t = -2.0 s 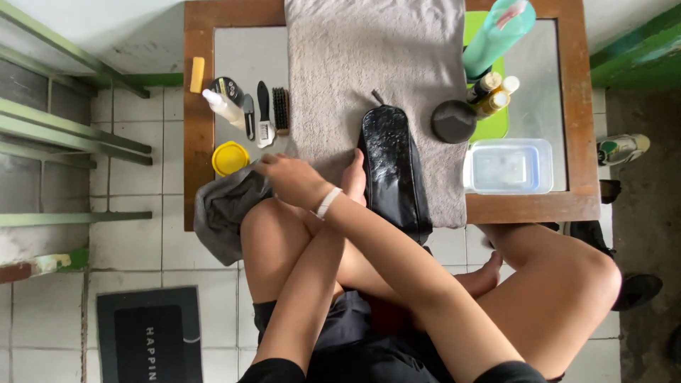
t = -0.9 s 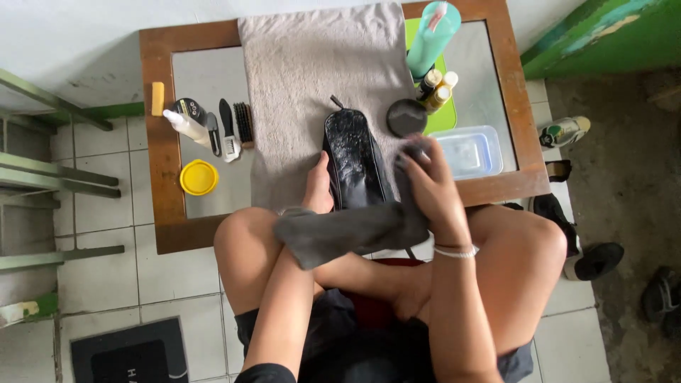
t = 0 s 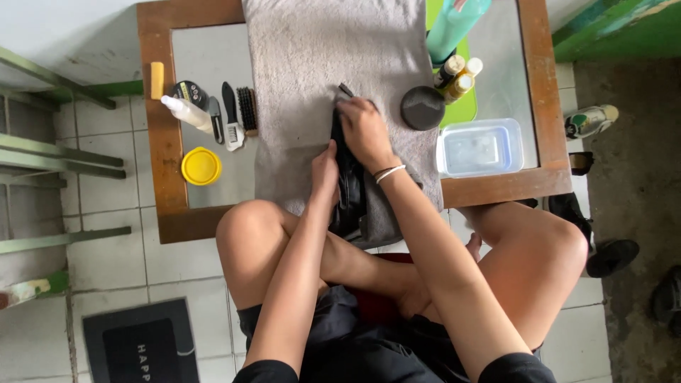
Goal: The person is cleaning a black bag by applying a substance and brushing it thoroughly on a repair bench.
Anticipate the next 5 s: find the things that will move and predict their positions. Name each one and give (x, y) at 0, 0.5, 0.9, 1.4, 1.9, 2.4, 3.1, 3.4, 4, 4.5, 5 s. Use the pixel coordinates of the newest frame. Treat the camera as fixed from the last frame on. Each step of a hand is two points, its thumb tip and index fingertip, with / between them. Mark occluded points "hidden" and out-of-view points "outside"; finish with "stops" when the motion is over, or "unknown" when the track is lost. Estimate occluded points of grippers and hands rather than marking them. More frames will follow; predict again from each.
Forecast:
black zippered bag: (347, 179) (354, 181) (357, 186) (354, 171) (352, 173) (352, 172) (360, 175) (358, 174) (363, 172) (360, 171) (357, 172)
grey cloth: (378, 207) (388, 218) (393, 229) (390, 208) (384, 211) (379, 227) (398, 208) (397, 219) (409, 215) (413, 221) (402, 215)
right hand: (343, 116)/(338, 105) (348, 144)/(341, 138) (355, 169)/(346, 164) (367, 114)/(363, 101) (358, 118)/(355, 114) (373, 140)/(374, 133) (389, 126)/(385, 113) (370, 143)/(358, 133) (382, 134)/(376, 128) (371, 172)/(360, 170) (378, 118)/(377, 114)

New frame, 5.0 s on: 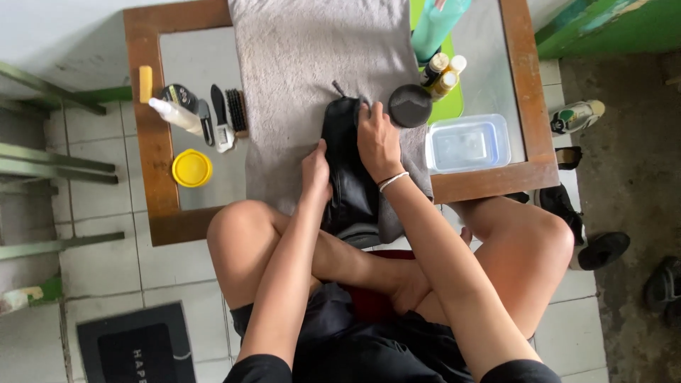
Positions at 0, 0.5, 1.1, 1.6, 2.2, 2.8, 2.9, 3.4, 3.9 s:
black zippered bag: (347, 170) (347, 171) (357, 171) (359, 173) (335, 158) (355, 178) (355, 178) (364, 185) (374, 162)
grey cloth: (390, 211) (388, 211) (437, 226) (446, 224) (374, 202) (170, 208) (127, 209) (187, 206) (188, 322)
left hand: (327, 139)/(322, 146) (325, 137)/(325, 144) (323, 143)/(326, 148) (325, 149)/(315, 143) (358, 184)/(347, 170) (157, 227)/(111, 196) (122, 239)/(77, 214) (179, 214)/(159, 209) (407, 307)/(368, 232)
right hand: (366, 117)/(365, 112) (352, 124)/(345, 109) (418, 159)/(404, 151) (460, 144)/(455, 135) (390, 192)/(388, 174) (389, 195)/(392, 191) (391, 195)/(395, 194) (398, 212)/(395, 207) (400, 244)/(401, 235)

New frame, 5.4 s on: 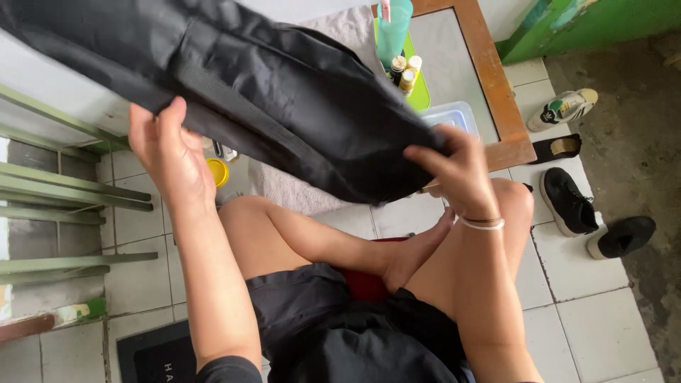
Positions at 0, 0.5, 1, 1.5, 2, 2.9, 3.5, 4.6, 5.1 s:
black zippered bag: (250, 90) (417, 131) (356, 192) (310, 113) (301, 127) (330, 155) (332, 155) stops
left hand: (181, 104)/(167, 77) (310, 208)/(312, 199) (338, 191)/(330, 176) (274, 149)/(267, 156) (243, 100)/(245, 122) (296, 122)/(284, 111) (302, 127)/(296, 120) (298, 108)/(301, 104) (302, 118)/(291, 104)
right hand: (410, 150)/(420, 148) (481, 77)/(508, 61) (342, 162)/(377, 126) (381, 109)/(378, 92) (358, 102)/(359, 109) (352, 133)/(354, 128) (337, 136)/(342, 131) (366, 218)/(361, 212) (355, 218)/(368, 220)

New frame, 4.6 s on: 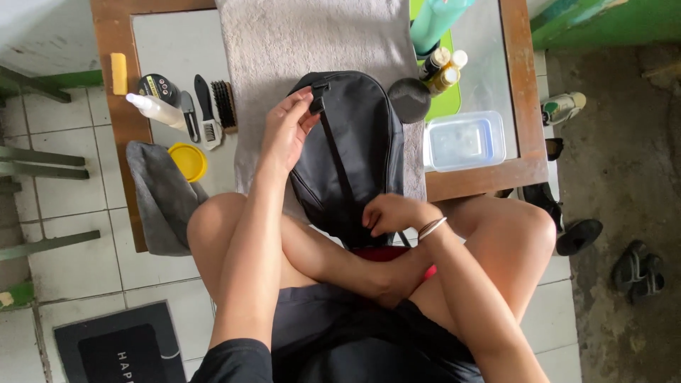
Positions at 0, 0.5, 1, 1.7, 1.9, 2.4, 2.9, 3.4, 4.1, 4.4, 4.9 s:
clear-handled toothbrush: hidden hidden hidden outside outside outside (478, 15) (420, 52) (351, 97) (358, 96) (351, 106)
left hand: (309, 98)/(311, 91) (314, 114)/(301, 93) (316, 99)/(311, 81) (307, 92)/(307, 84) (306, 88)/(306, 74) (311, 104)/(309, 89) (311, 98)/(314, 88) (314, 92)/(314, 89) stops
right hand: (373, 235)/(366, 224) (361, 233)/(372, 234) (383, 204)/(383, 199) outside outside outside (492, 31)/(493, 34) (473, 99)/(458, 94) (370, 109)/(363, 104) (376, 106)/(371, 104) (376, 111)/(370, 108)

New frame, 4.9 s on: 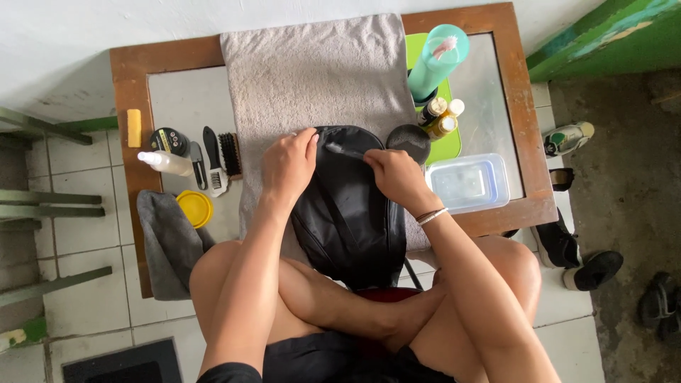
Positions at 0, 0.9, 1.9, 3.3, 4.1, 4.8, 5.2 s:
clear-handled toothbrush: (350, 153) (359, 148) (367, 147) (323, 166) (311, 164) (306, 175) (327, 166)
left hand: (316, 140)/(314, 137) (314, 140)/(315, 135) (315, 140)/(315, 134) (311, 133)/(305, 136) (280, 148)/(288, 140) (276, 142)/(278, 135) (276, 145)/(278, 137)
right hand: (375, 158)/(369, 154) (380, 154)/(376, 154) (387, 153)/(386, 160) (339, 170)/(342, 183) (336, 165)/(340, 179) (331, 176)/(328, 177) (339, 171)/(340, 181)

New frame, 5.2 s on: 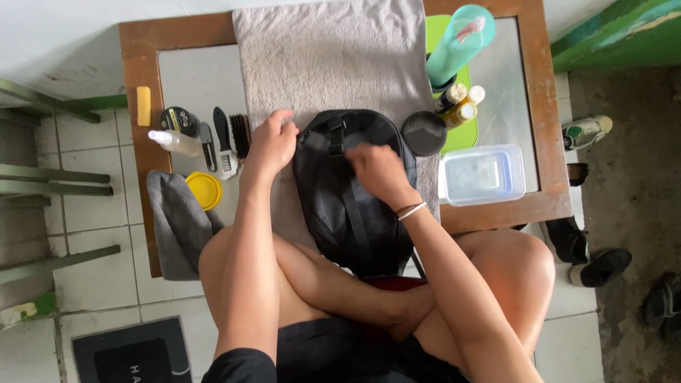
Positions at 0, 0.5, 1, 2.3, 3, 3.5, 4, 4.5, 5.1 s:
black zippered bag: (354, 191) (357, 195) (361, 197) (361, 197) (358, 195) (359, 205) (358, 199) stops
clear-handled toothbrush: (340, 153) (345, 151) (367, 136) (392, 135) (376, 131) (368, 145) (335, 152) (319, 163) (321, 162)
left hand: (290, 130)/(291, 122) (346, 160)/(307, 121) (330, 153)/(307, 123) (335, 155)/(311, 127) (328, 182)/(321, 179) (332, 181)/(320, 169) (323, 187)/(287, 166) (307, 188)/(288, 175) (306, 195)/(293, 191)
right hand: (352, 159)/(353, 169) (360, 149)/(368, 160) (375, 143)/(385, 158) (405, 139)/(416, 153) (396, 140)/(396, 137) (388, 153)/(386, 148) (355, 162)/(354, 166) (339, 165)/(339, 169) (340, 163)/(340, 170)

